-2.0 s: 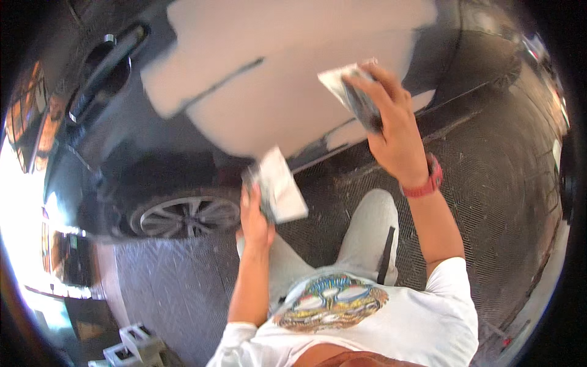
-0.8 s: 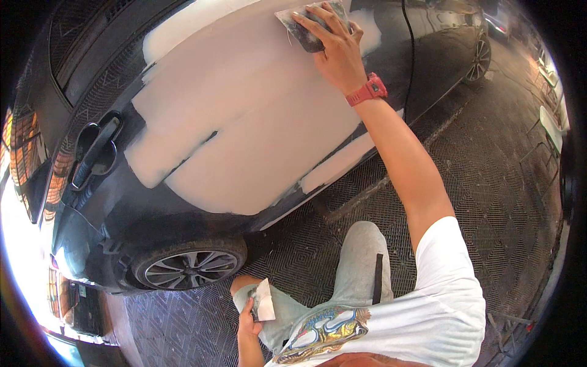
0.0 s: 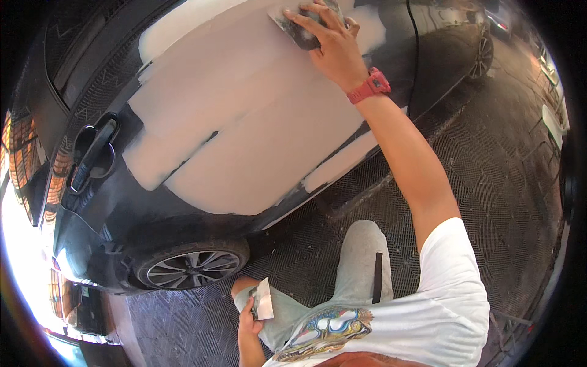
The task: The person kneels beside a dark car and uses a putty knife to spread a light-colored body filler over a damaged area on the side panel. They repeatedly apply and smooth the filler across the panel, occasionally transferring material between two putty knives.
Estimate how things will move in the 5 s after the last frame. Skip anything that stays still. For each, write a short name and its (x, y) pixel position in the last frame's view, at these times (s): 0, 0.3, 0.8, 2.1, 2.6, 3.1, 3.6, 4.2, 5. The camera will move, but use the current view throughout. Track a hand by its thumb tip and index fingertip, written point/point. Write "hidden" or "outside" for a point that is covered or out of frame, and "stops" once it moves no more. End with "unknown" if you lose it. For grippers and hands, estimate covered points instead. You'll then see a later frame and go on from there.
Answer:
metal putty knife: (304, 23) (301, 20) (303, 37) (333, 39) (329, 9) (332, 49) (326, 8) (352, 13) (369, 21)
right hand: (321, 43)/(288, 19) (321, 41)/(290, 7) (319, 54)/(289, 31) (349, 59)/(324, 33) (345, 29)/outside (349, 64)/(323, 41) (343, 27)/outside (368, 29)/(348, 2) (382, 37)/(364, 12)

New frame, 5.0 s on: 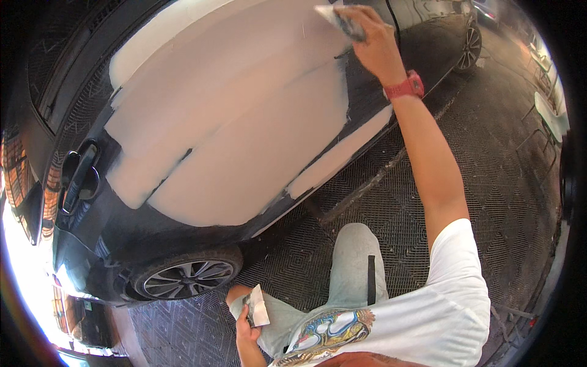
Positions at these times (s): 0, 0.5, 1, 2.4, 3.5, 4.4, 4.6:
metal putty knife: (342, 21) (324, 27) (306, 204) (351, 12) (286, 237) (302, 271) (306, 240)
metal putty knife: (256, 307) (255, 309) (268, 271) (266, 290) (279, 268) (272, 257) (284, 271)
left hand: (245, 305)/(252, 300) (244, 307)/(251, 301) (252, 272)/(252, 262) (251, 290)/(257, 283) (262, 262)/(266, 254) (258, 257)/(262, 249) (268, 267)/(267, 259)
right hand: (358, 36)/(336, 12) (345, 38)/(320, 19) (325, 213)/(303, 192) outside (301, 249)/(280, 239) (315, 282)/(297, 269) (320, 255)/(298, 246)

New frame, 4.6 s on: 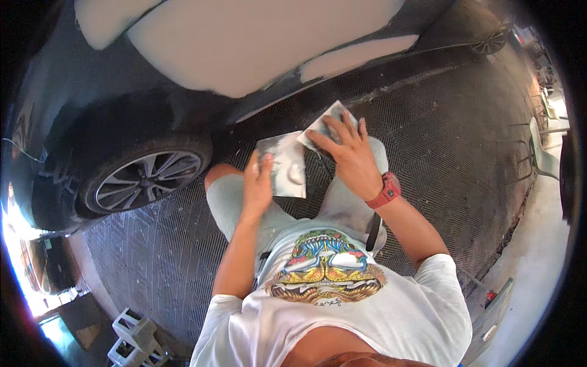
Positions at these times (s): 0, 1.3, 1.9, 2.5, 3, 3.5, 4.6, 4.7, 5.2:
metal putty knife: (327, 128) (287, 167) (289, 90) (297, 85) (287, 91) (294, 84) (294, 103) (312, 90) (308, 92)
metal putty knife: (283, 165) (212, 178) (225, 215) (228, 215) (228, 215) (227, 215) (229, 210) (227, 213) (227, 216)
left hand: (267, 156)/(260, 148) (196, 177)/(195, 169) (210, 212)/(217, 206) (213, 212)/(219, 206) (213, 211)/(219, 206) (212, 213)/(219, 207) (214, 207)/(219, 203) (212, 210)/(219, 205) (211, 213)/(217, 209)
right hand: (338, 150)/(316, 134) (297, 181)/(282, 161) (298, 107)/(275, 93) (305, 102)/(281, 83) (293, 107)/(269, 93) (300, 105)/(277, 87) (302, 117)/(281, 103) (315, 109)/(297, 89) (315, 104)/(295, 92)

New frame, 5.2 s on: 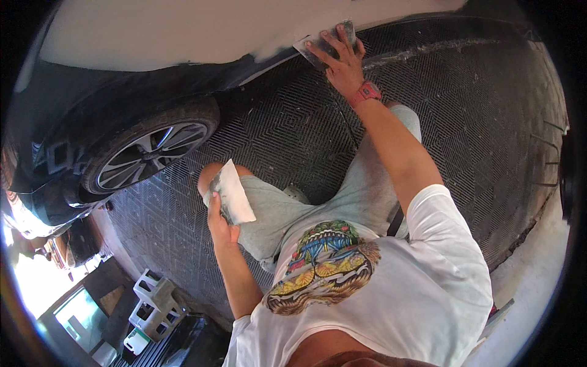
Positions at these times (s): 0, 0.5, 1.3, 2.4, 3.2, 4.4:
metal putty knife: (326, 46) (305, 45) (342, 32) (359, 5) (348, 34) (365, 28)
right hand: (335, 60)/(307, 46) (316, 65)/(286, 44) (346, 48)/(326, 31) (366, 21)/outside (353, 54)/(331, 31) (368, 47)/(351, 23)

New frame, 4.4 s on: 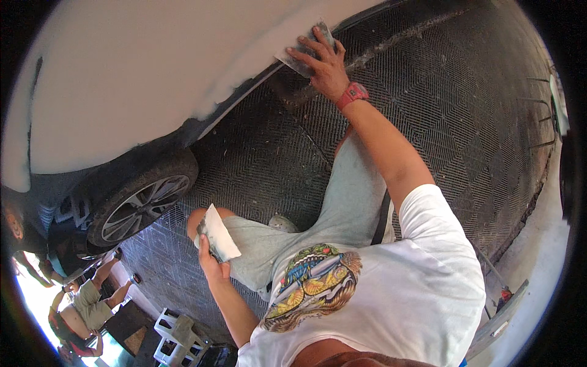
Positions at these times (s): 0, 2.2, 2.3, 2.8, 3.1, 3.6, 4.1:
metal putty knife: (306, 50) (375, 14) (362, 25) (297, 142) (291, 162) (366, 41) (295, 53)
metal putty knife: (217, 235) (240, 217) (240, 221) (265, 156) (224, 166) (254, 176) (238, 221)
left hand: (201, 236)/(207, 227) (218, 222)/(223, 215) (219, 225)/(226, 218) (247, 156)/(242, 149) (209, 169)/(212, 158) (235, 173)/(241, 160) (224, 224)/(230, 214)
right hand: (315, 67)/(289, 50) (376, 37)/(365, 17) (373, 40)/(359, 21) (310, 160)/(277, 152) (305, 183)/(269, 185) (365, 57)/(361, 37) (298, 66)/(306, 38)

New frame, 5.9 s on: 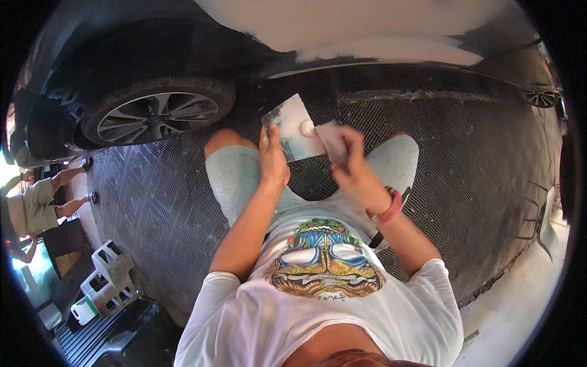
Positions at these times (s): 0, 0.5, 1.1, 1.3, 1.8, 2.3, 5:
metal putty knife: (332, 142) (294, 137) (266, 142) (252, 150) (281, 177) (244, 170) (369, 73)
metal putty knife: (293, 129) (273, 163) (236, 162) (231, 144) (244, 180) (227, 147) hidden
left hand: (272, 123)/(278, 119) (255, 163)/(250, 158) (217, 160)/(225, 151) (213, 144)/(222, 135) (231, 150)/(249, 152) (213, 146)/(221, 135) unknown
right hand: (337, 163)/(332, 132) (307, 162)/(281, 156) (287, 155)/(261, 140) (258, 160)/(247, 134) (281, 173)/(292, 156) (238, 193)/(223, 175) (364, 77)/(384, 70)

